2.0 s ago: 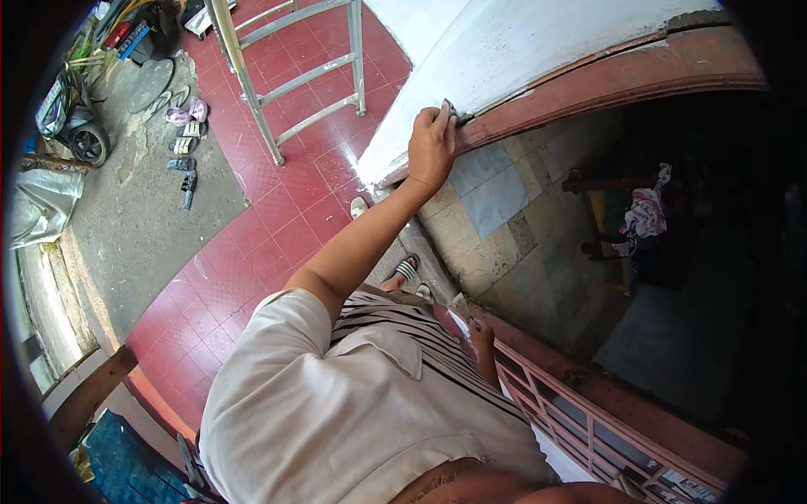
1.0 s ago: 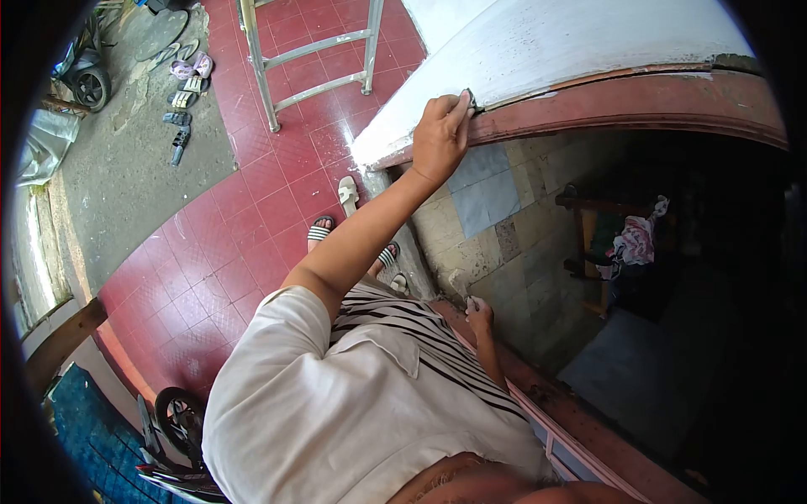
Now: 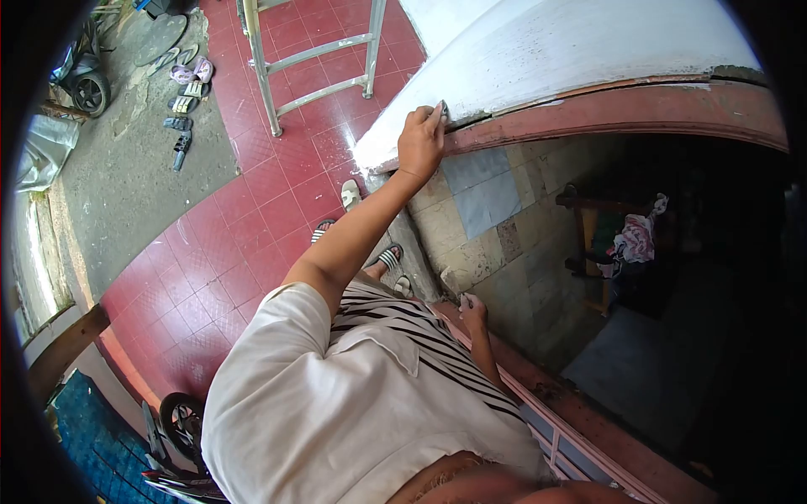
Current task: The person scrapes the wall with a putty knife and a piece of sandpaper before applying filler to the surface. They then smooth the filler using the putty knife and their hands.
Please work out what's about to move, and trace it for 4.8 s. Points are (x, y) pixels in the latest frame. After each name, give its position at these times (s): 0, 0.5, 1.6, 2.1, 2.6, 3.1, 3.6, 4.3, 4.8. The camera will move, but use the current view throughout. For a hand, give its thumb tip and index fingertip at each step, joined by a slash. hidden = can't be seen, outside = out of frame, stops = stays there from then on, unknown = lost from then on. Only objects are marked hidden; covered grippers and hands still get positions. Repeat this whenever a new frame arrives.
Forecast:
small piece of dark sandpaper: (443, 108) (507, 100) (278, 166) hidden hidden hidden hidden hidden hidden
metal putty knife: (454, 285) (449, 284) (454, 308) (419, 303) (382, 297) (344, 291) (351, 272) (337, 290) (326, 303)
left hand: (444, 117)/(443, 102) (504, 115)/(507, 94) (280, 160)/(282, 164) (231, 204)/(227, 201) (166, 224)/(162, 220) (161, 174)/(161, 171) (151, 184)/(151, 182) (165, 177)/(162, 175) (171, 178)/(169, 166)
right hand: (462, 294)/(461, 292) (459, 294)/(459, 292) (451, 315)/(446, 324) (414, 328)/(413, 328) (348, 346)/(347, 347) (336, 301)/(345, 304) (344, 277)/(351, 281) (343, 279)/(358, 278) (315, 313)/(327, 317)

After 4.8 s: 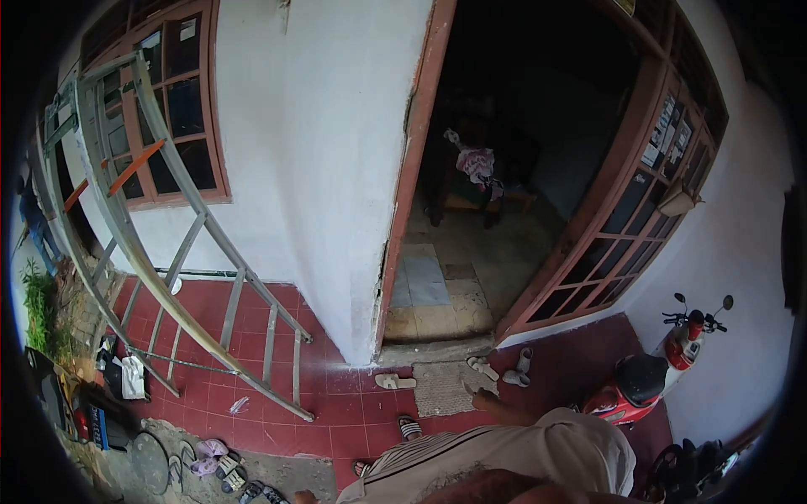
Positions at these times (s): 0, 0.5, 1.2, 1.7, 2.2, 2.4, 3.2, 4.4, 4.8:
small piece of dark sandpaper: hidden hidden hidden outside outside outside hidden (366, 214) (377, 208)
metal putty knife: (468, 389) (487, 420) (501, 452) (505, 452) (512, 455) (512, 450) (490, 410) (501, 341) (495, 332)
left hand: (318, 483)/(306, 482) (311, 486)/(299, 483) outside outside outside outside (308, 481)/(303, 481) (373, 218)/(363, 211) (388, 212)/(378, 203)
right hand: (473, 398)/(479, 393) (490, 428)/(498, 421) (501, 462)/(506, 459) (512, 467)/(515, 463) (511, 462)/(514, 461) (511, 455)/(515, 455) (491, 412)/(495, 414) (505, 345)/(508, 345) (499, 333)/(502, 335)

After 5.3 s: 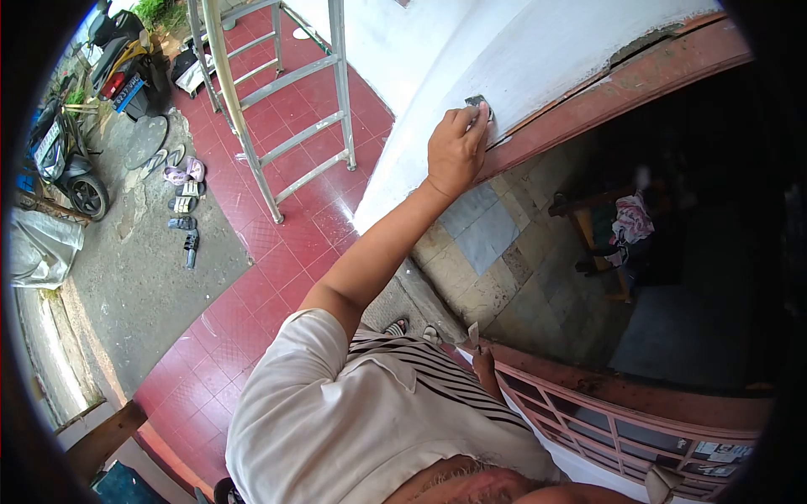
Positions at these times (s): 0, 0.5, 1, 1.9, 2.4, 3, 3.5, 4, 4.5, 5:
small piece of dark sandpaper: (478, 105) (450, 88) (472, 80) (493, 62) (532, 75) (513, 75) (525, 82) (527, 83) (563, 32) outside
left hand: (481, 117)/(484, 97) (465, 107)/(462, 90) (488, 105)/(487, 86) (502, 82)/(502, 63) (541, 100)/(546, 85) (515, 100)/(526, 82) (526, 104)/(538, 87) (532, 101)/(545, 83) (568, 55)/(581, 37) (604, 14)/(614, 1)

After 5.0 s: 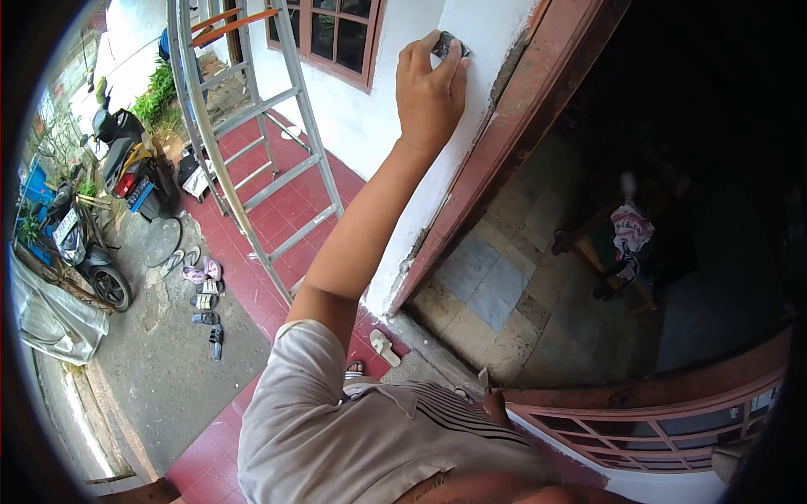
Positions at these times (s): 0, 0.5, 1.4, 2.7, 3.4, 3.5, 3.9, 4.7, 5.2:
small piece of dark sandpaper: (448, 45) (456, 35) (484, 69) (500, 26) (407, 189) (386, 206) (315, 283) hidden hidden
metal putty knife: (484, 381) (486, 384) (484, 382) (483, 383) (478, 386) (473, 384) (458, 346) (448, 179) (461, 115)
left hand: (461, 64)/(462, 48) (472, 54)/(471, 37) (493, 85)/(498, 67) (512, 47)/(515, 29) (415, 197)/(409, 175) (395, 213)/(384, 191) (324, 276)/(323, 274) (208, 360)/(201, 365) (212, 288)/(211, 292)
right hand: (485, 385)/(488, 389) (485, 392)/(486, 395) (483, 388)/(488, 390) (483, 389)/(486, 391) (478, 390)/(481, 396) (474, 388)/(478, 392) (456, 361)/(458, 364) (434, 221)/(459, 194) (434, 155)/(464, 136)

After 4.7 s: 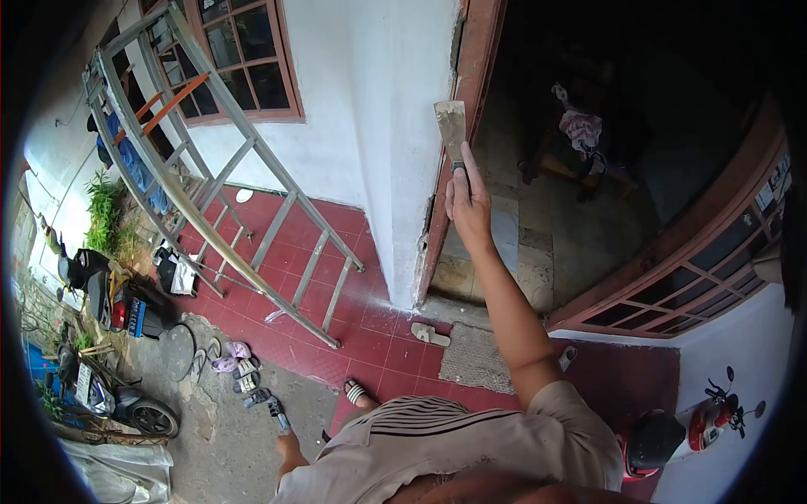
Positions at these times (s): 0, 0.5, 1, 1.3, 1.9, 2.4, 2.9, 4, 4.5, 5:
metal putty knife: (453, 134) (439, 86) (441, 66) (438, 78) (440, 89) (445, 114) (432, 183) (435, 175) (405, 233) (418, 184)
left hand: (290, 422)/(286, 432) (260, 354)/(260, 359) (271, 372)/(272, 381) (277, 356)/(280, 366) (285, 370)/(283, 373) (286, 372)/(284, 378) (289, 379)/(287, 380) (289, 379)/(290, 389) (283, 378)/(285, 387) (291, 382)/(294, 391)
right hand: (458, 166)/(464, 141) (434, 122)/(447, 100) (435, 107)/(448, 85) (434, 112)/(448, 88) (432, 129)/(446, 106) (439, 153)/(459, 132) (429, 208)/(429, 213) (430, 200)/(428, 209) (415, 249)/(419, 249) (433, 177)/(432, 175)

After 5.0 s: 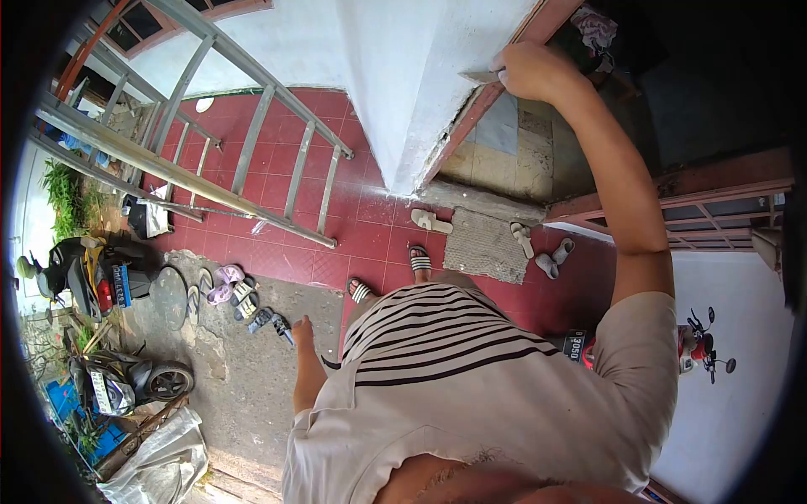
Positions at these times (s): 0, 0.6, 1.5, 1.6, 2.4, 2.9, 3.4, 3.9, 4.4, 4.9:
metal putty knife: (483, 77) (447, 108) (426, 135) (423, 139) (424, 135) (414, 154) (414, 160) (411, 166) (403, 176) (423, 197)
left hand: (304, 311)/(309, 319) (307, 324)/(310, 331) (310, 341)/(313, 346) (314, 347)/(317, 351) (316, 329)/(319, 334) (330, 355)/(334, 360) (331, 346)/(333, 349) (330, 341)/(331, 344) (341, 367)/(341, 369) (338, 343)/(338, 345)
right hand: (508, 73)/(501, 67) (465, 102)/(467, 96) (438, 132)/(441, 133) (434, 136)/(437, 136) (437, 133)/(441, 133) (424, 153)/(426, 153) (423, 163)/(424, 161) (419, 168)/(420, 166) (408, 177)/(410, 176) (424, 196)/(426, 192)

